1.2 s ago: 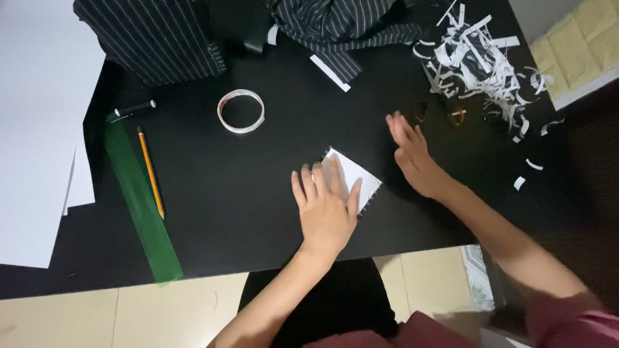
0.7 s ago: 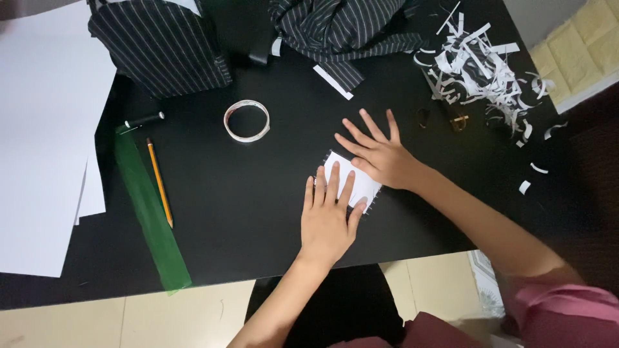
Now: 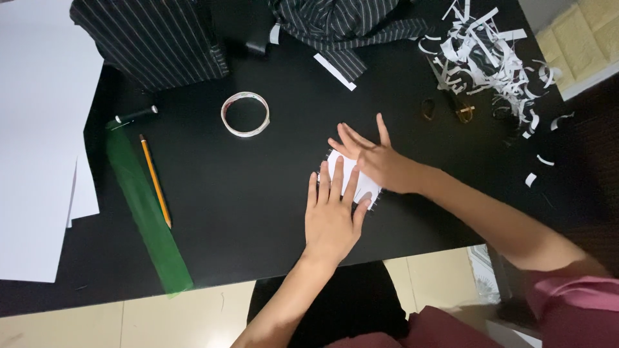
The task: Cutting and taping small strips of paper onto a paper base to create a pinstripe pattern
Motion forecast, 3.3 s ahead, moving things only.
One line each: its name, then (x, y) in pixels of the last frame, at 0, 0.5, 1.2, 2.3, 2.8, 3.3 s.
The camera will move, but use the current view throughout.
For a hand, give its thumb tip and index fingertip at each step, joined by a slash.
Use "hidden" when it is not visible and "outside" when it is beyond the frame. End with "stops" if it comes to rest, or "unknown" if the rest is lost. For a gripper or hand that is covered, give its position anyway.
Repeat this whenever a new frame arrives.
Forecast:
left hand: (370, 201)/(355, 169) (372, 202)/(356, 167) (370, 201)/(355, 166) (378, 211)/(371, 186) (383, 216)/(379, 183) (382, 215)/(378, 183)
right hand: (353, 164)/(335, 133) (377, 120)/(363, 112) (362, 212)/(350, 162) (380, 223)/(361, 180) (384, 189)/(366, 158) (385, 182)/(370, 148)

